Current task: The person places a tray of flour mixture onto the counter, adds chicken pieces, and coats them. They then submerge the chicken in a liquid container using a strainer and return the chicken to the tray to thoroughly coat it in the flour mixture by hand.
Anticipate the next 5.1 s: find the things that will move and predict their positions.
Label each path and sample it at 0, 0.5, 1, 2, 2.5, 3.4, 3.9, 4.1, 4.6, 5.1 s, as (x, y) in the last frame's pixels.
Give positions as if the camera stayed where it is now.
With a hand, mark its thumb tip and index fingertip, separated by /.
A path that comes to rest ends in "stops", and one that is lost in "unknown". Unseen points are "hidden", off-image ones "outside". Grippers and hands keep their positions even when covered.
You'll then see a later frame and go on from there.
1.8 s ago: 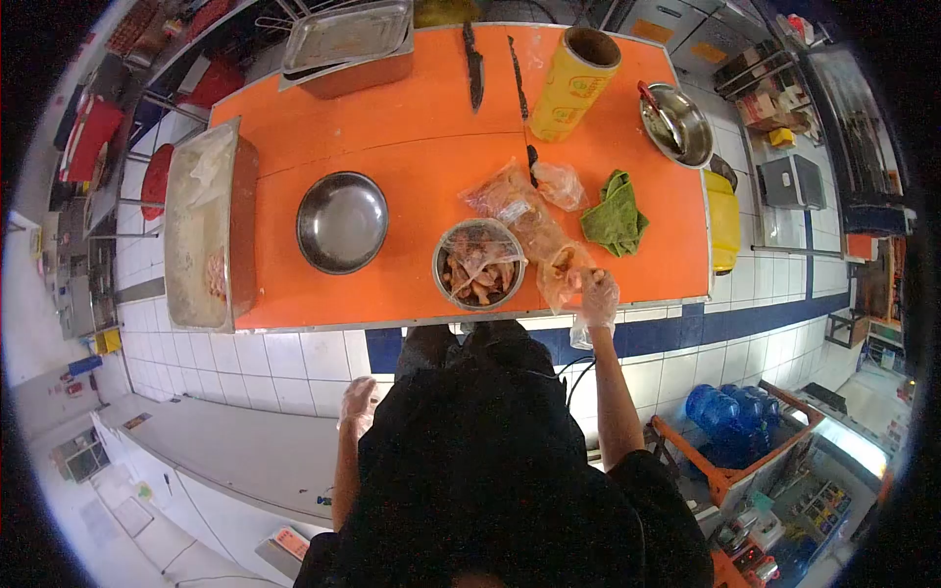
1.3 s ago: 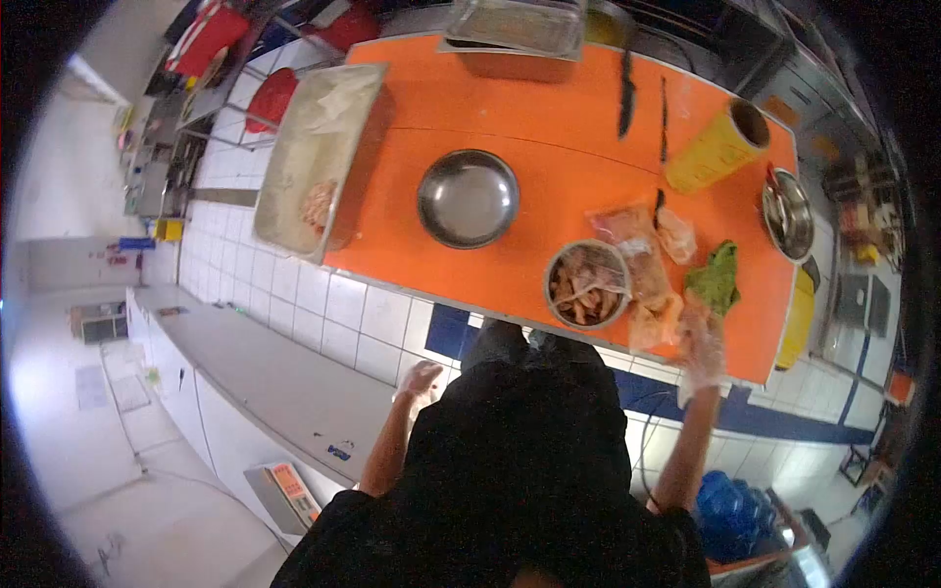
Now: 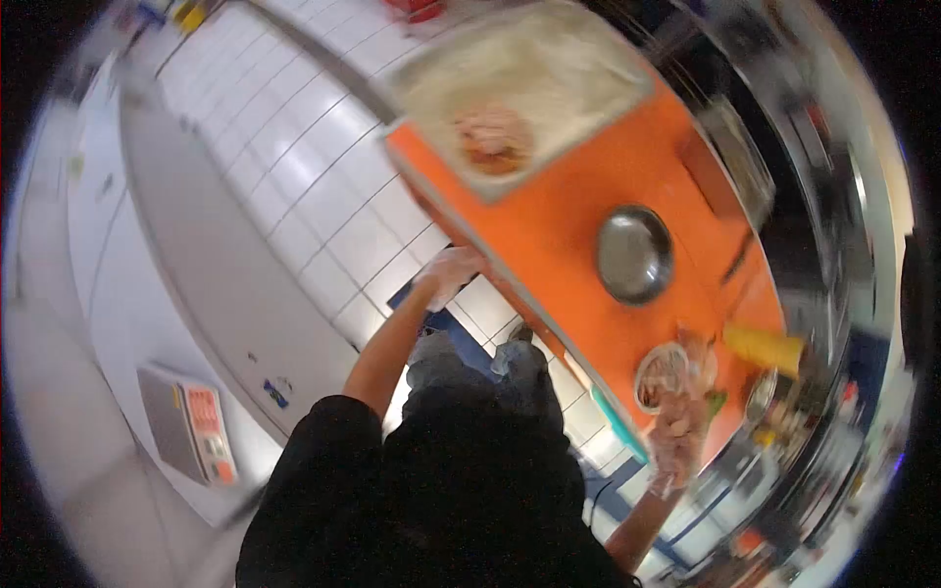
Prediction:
metal tray of orange flour mixture: hidden (450, 191) (534, 172) (469, 237) (439, 263) (291, 334) (455, 414) (521, 417) (591, 388) (596, 345)
bunch of pale chicken fillets: hidden hidden hidden (482, 244) (450, 271) (293, 333) (435, 393) (501, 401) (568, 376) (580, 335)
left hand: (471, 275)/(477, 268) (370, 289)/(376, 290) (347, 327)/(348, 331) (441, 264)/(440, 263) (395, 283)/(395, 280) (187, 312)/(185, 324) (307, 338)/(317, 339) (415, 315)/(413, 320) (535, 266)/(531, 271) (546, 205)/(540, 198)
right hand: (698, 406)/(686, 377) (437, 259)/(430, 269) (516, 176)/(519, 177) (500, 275)/(503, 273) (509, 250)/(519, 245) (423, 325)/(438, 336) (583, 437)/(576, 440) (612, 467)/(601, 471) (630, 459)/(621, 468) (644, 443)/(630, 451)

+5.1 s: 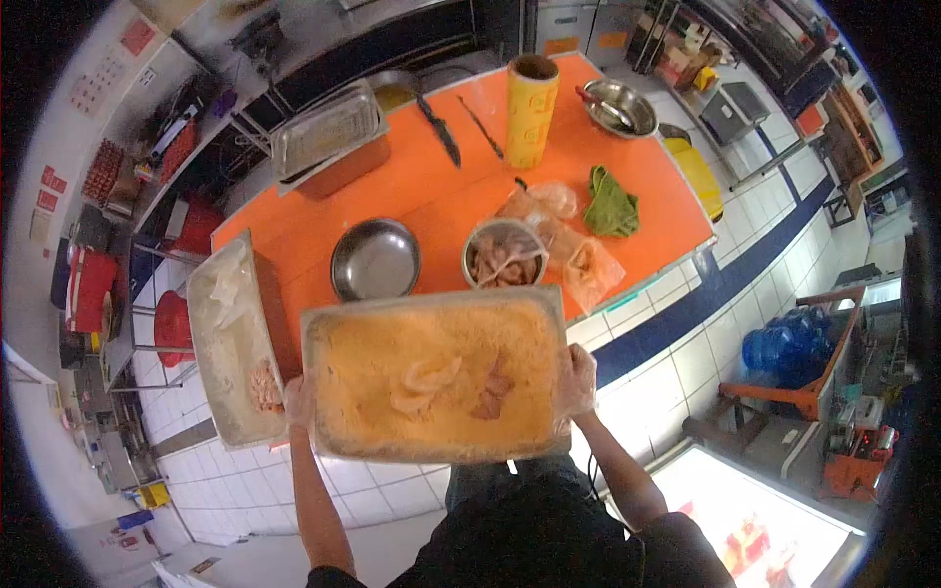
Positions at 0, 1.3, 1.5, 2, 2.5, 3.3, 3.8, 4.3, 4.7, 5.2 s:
metal tray of orange flour mixture: (435, 376) (418, 344) stops
bunch of pale chicken fillets: (426, 384) (400, 341) stops
left hand: (315, 380)/(313, 379) (271, 363)/(260, 357) (283, 426)/(273, 421) (371, 528)/(367, 524) (493, 532)/(492, 539) (481, 507)/(480, 507) (496, 514)/(494, 514) (489, 507)/(487, 507) (490, 515)/(485, 513) (506, 517)/(502, 515)
right hand: (564, 349)/(569, 366) (572, 264)/(574, 256) (565, 257)/(565, 252) (573, 259)/(566, 251) (577, 268)/(578, 264) (567, 255)/(563, 250) (559, 257)/(558, 251) (556, 255)/(548, 241) (555, 252)/(543, 236) (565, 252)/(555, 236)

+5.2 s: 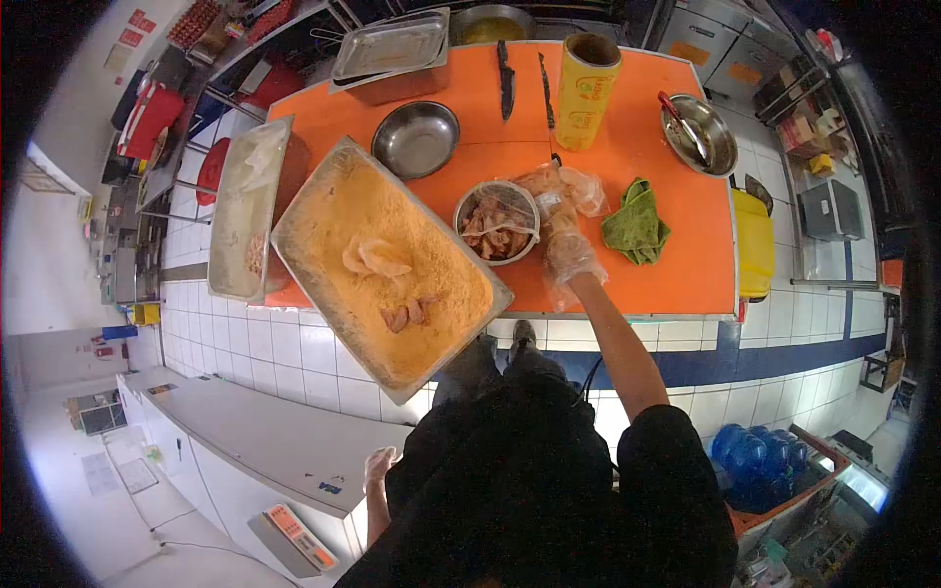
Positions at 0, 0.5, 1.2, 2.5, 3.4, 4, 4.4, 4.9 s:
bunch of small pink chicken pieces: hidden hidden hidden (491, 230) (465, 215) (543, 545) (503, 221) (512, 221)
left hand: (394, 454)/(395, 451) (387, 438)/(386, 437) (391, 443)/(389, 437) (442, 477)/(442, 475) (423, 454)/(425, 454) stops
right hand: (557, 247)/(558, 226) (551, 244)/(552, 231) (565, 262)/(568, 257) (499, 245)/(490, 231) (457, 236)/(467, 221) (398, 441)/(384, 407) (497, 233)/(493, 220) (505, 226)/(503, 222)

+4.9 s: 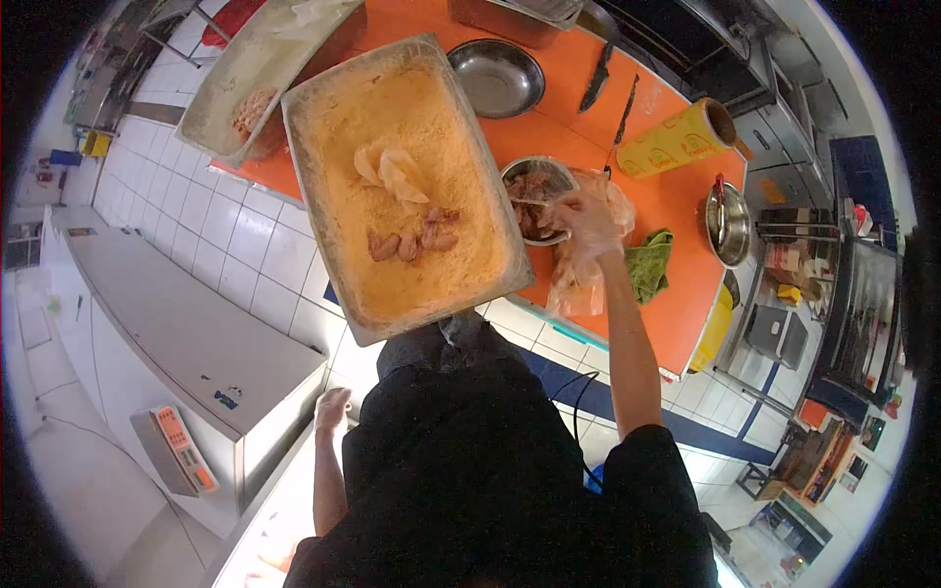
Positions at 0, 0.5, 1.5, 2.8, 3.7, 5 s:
bunch of small pink chicken pieces: (566, 210) (574, 199) (448, 240) (448, 240) (448, 240) (415, 254)
left hand: (348, 393)/(347, 390) (354, 391)/(352, 388) (354, 395)/(351, 388) (354, 405)/(350, 398) (273, 362)/(282, 354) (296, 193)/(312, 166)
right hand: (558, 212)/(556, 206) (557, 212)/(555, 205) (551, 222)/(555, 221) (528, 210)/(528, 202) (453, 213)/(452, 202) (405, 241)/(434, 228)

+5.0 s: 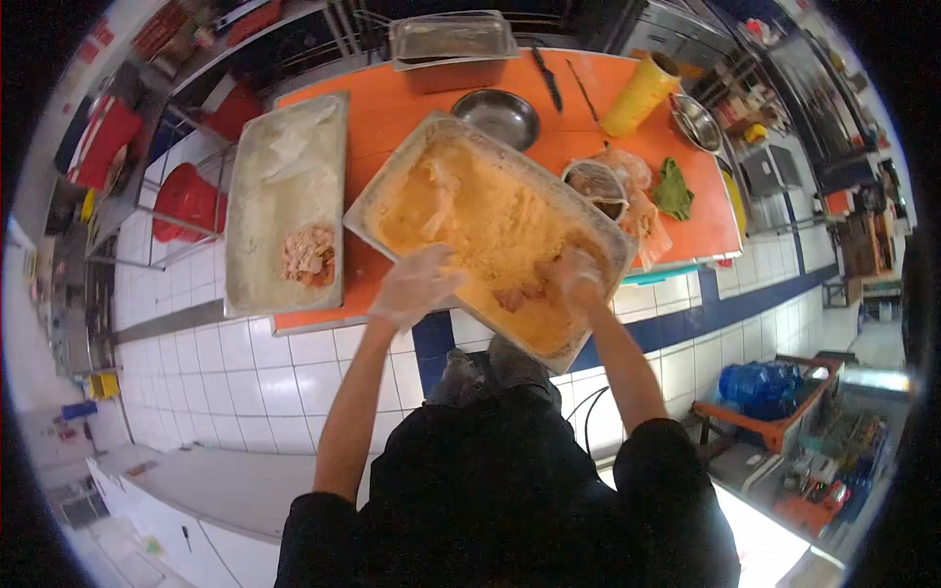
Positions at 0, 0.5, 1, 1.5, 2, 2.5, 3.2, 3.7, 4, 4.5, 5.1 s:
bunch of small pink chicken pieces: (541, 285) (532, 280) (512, 286) (505, 279) (507, 269) (495, 295) (517, 269) (508, 299) (508, 293) (530, 276) (511, 295)
left hand: (452, 282)/(443, 256) (509, 241)/(510, 221) (504, 271)/(504, 260) (527, 280)/(534, 261) (507, 268)/(512, 241) (503, 293)/(512, 275) (516, 252)/(520, 224) (508, 280)/(518, 265) (530, 281)/(533, 279) (530, 275)/(535, 273) (509, 269)/(519, 264)
right hand: (541, 275)/(552, 253) (547, 261)/(554, 262) (532, 288)/(539, 283) (538, 267)/(533, 262) (519, 280)/(533, 266) (513, 296)/(515, 298) (544, 281)/(556, 271) (525, 314)/(532, 312) (530, 281)/(535, 276) (554, 278)/(557, 285) (534, 301)/(548, 302)

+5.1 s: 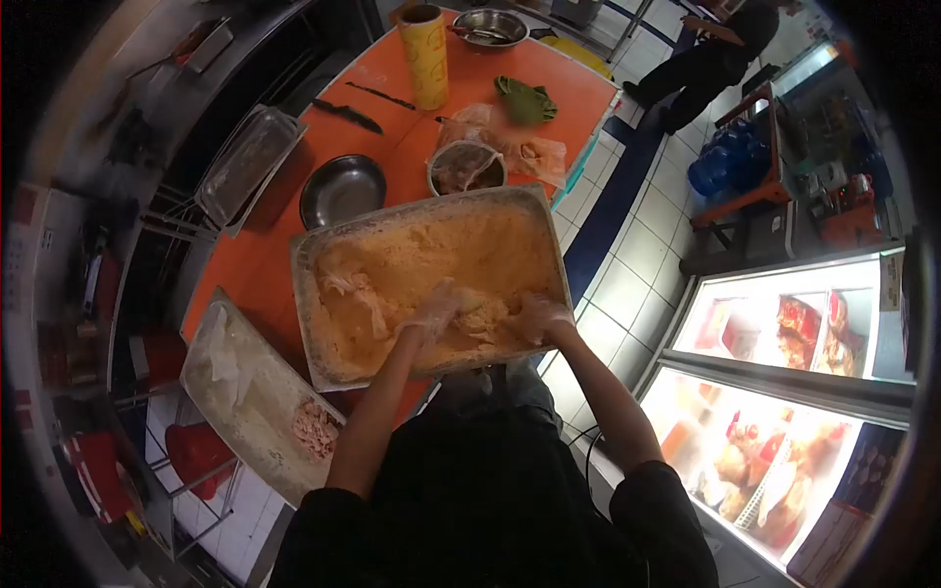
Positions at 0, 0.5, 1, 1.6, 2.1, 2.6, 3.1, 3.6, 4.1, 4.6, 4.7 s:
bunch of small pink chicken pieces: (482, 315) (475, 303) (472, 290) (475, 285) (476, 291) (483, 283) (492, 278) (475, 305) (482, 296) (487, 293) (488, 289)
left hand: (462, 301)/(466, 287) (447, 282)/(438, 270) (455, 262)/(456, 271) (465, 276)/(457, 274) (477, 288)/(461, 272) (464, 285)/(463, 271) (488, 295)/(467, 241) (464, 326)/(452, 304) (474, 300)/(476, 301) (464, 282)/(460, 282) (477, 286)/(471, 284)
right hand: (503, 311)/(514, 297) (499, 319)/(496, 286) (481, 291)/(486, 275) (477, 302)/(489, 267) (476, 318)/(493, 278) (507, 280)/(521, 261) (502, 296)/(494, 279) (494, 303)/(505, 293) (488, 307)/(486, 292) (510, 308)/(511, 291) (495, 306)/(500, 290)

